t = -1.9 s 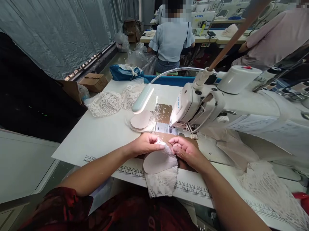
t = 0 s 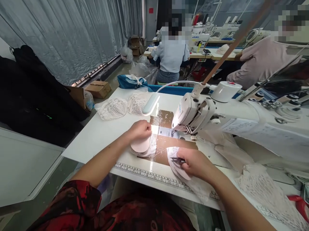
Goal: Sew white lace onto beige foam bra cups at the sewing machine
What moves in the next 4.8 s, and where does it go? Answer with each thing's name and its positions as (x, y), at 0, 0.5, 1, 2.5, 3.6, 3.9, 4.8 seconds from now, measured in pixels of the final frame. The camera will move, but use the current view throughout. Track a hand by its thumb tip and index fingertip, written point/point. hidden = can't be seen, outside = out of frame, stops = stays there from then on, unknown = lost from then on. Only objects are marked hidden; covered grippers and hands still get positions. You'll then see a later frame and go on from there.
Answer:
beige foam bra cup with white lace: (143, 145) (146, 149) (150, 155) (152, 155) (152, 155) stops
black thread snips: (179, 160) (166, 144) (170, 141) (171, 142) (167, 145) stops
left hand: (150, 132)/(150, 132) (155, 135)/(154, 138) (163, 145)/(160, 145) (163, 145)/(161, 145) (166, 146)/(157, 148) (166, 146)/(157, 148) (162, 145)/(158, 145)
right hand: (186, 162)/(184, 165) (159, 146)/(156, 140) (165, 142)/(163, 146) (166, 142)/(164, 144) (165, 144)/(163, 145) stops

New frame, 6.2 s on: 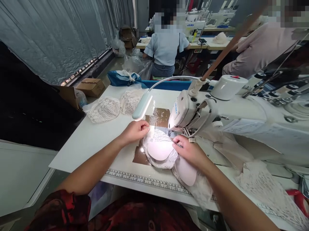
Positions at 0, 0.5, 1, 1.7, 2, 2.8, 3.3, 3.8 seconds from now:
beige foam bra cup with white lace: (188, 174) (187, 176) (187, 183) (186, 184) stops
beige foam bra cup with white lace: (160, 148) (163, 154) (160, 159) (160, 157) (160, 155) (158, 152) (157, 146) (157, 142)
black thread snips: (176, 142) (176, 149) (176, 156) (174, 147) stops
left hand: (149, 130)/(149, 131) (163, 154)/(163, 147) (166, 157)/(166, 145) (168, 154)/(170, 139) (164, 150)/(170, 138) (167, 153)/(170, 141) (165, 146)/(170, 143) (166, 149)/(170, 140)
right hand: (174, 144)/(176, 146) (176, 149)/(169, 144) (173, 155)/(180, 161) (175, 147)/(169, 142) (175, 146)/(170, 144) (176, 150)/(169, 141) (178, 150)/(169, 143) (178, 150)/(169, 140)

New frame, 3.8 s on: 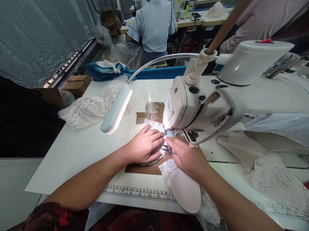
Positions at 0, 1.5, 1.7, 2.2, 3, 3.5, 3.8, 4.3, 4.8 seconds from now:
beige foam bra cup with white lace: (186, 191) (186, 191) (186, 191) (185, 190) (178, 173) (110, 104) (118, 101) stops
beige foam bra cup with white lace: (152, 144) (149, 133) (148, 132) (147, 132) (138, 149) (58, 119) (78, 115) (82, 114) (82, 114)
black thread snips: (169, 150) (169, 150) (169, 150) (169, 150) (184, 160) (108, 141) (171, 150) (234, 158) (290, 175)
left hand: (162, 153)/(166, 140) (161, 144)/(165, 139) (163, 144)/(167, 140) (162, 143)/(166, 135) (136, 144)/(138, 143) (64, 121)/(63, 120) (91, 122)/(88, 105) (113, 155)/(118, 139) (183, 196)/(193, 183)
right hand: (176, 151)/(166, 140) (176, 151)/(165, 141) (177, 151)/(165, 141) (176, 151)/(165, 139) (177, 157)/(182, 164) (117, 134)/(108, 120) (128, 131)/(118, 124) (232, 155)/(227, 153) (276, 169)/(269, 164)

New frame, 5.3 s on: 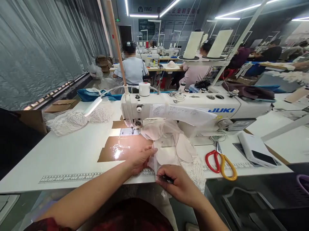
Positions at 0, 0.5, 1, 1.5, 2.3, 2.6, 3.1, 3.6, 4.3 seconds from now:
black thread snips: (166, 179) (186, 189) (156, 176) (114, 164) (162, 152) (168, 154) stops
beige foam bra cup with white lace: (154, 163) (153, 184) (85, 165) (105, 160) (109, 160) (111, 152) (116, 167) (121, 185) (117, 224)
beige foam bra cup with white lace: hidden (163, 206) (91, 177) (97, 181) (65, 153) stops
left hand: (159, 149)/(159, 151) (140, 176)/(143, 175) (88, 152)/(95, 148) (98, 182)/(108, 169) (97, 172)/(102, 154) (103, 161)/(107, 161) (102, 182)/(103, 170) (90, 183)/(93, 161) outside/(120, 194)
right hand: (155, 182)/(160, 185) (175, 201)/(176, 200) (149, 172)/(144, 172) (106, 171)/(108, 170) (155, 155)/(155, 149) (139, 173)/(137, 167) unknown

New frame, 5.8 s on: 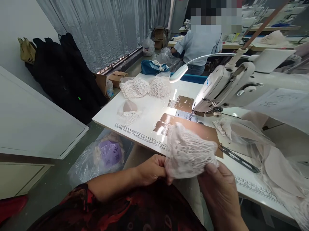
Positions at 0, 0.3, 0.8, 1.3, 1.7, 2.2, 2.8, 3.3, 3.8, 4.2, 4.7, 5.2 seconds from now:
beige foam bra cup with white lace: (189, 154) (171, 165) (174, 157) (175, 151) (179, 147) (174, 135) (175, 119) (176, 122) (176, 117) (177, 113) (166, 115) (135, 108)
beige foam bra cup with white lace: (130, 112) (130, 112) (130, 112) (130, 112) (130, 112) (130, 112) (130, 112) (130, 112) (130, 112) (130, 112) (130, 112) (124, 114)
left hand: (174, 179)/(169, 177) (168, 167)/(174, 140) (173, 160)/(171, 154) (177, 145)/(174, 149) (181, 143)/(177, 143) (178, 120)/(171, 125) (188, 128)/(184, 131) (188, 122)/(189, 122) (189, 118)/(192, 118) (187, 118)/(190, 115) (174, 117)/(175, 112) (116, 102)/(116, 106)
right hand: (205, 162)/(200, 157) (181, 168)/(181, 168) (179, 151)/(180, 157) (179, 145)/(180, 151) (182, 137)/(184, 144) (193, 129)/(191, 132) (196, 126)/(189, 127) (197, 129)/(188, 125) (196, 128)/(188, 123) (196, 128)/(188, 123) (195, 125)/(190, 121) (193, 124)/(190, 122)

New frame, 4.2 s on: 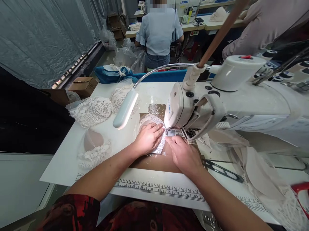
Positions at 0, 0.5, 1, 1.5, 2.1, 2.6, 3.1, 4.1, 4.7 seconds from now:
beige foam bra cup with white lace: (151, 133) (138, 142) (95, 150) stops
beige foam bra cup with white lace: (94, 147) (94, 147) (86, 156) (148, 190) (158, 172) (155, 195) (153, 189) (160, 174) (150, 194)
left hand: (163, 137)/(165, 129) (147, 144)/(147, 134) (64, 152)/(68, 156) (129, 172)/(137, 165) (130, 189)/(132, 154) outside/(148, 183) (130, 194)/(135, 186) (127, 205)/(134, 181) (144, 202)/(146, 183)
right hand: (175, 145)/(166, 139) (173, 143)/(167, 137) (170, 145)/(167, 139) (147, 193)/(140, 169) (160, 201)/(157, 194) (149, 196)/(149, 190) (160, 178)/(165, 169) (160, 180)/(163, 180) (151, 184)/(156, 191)

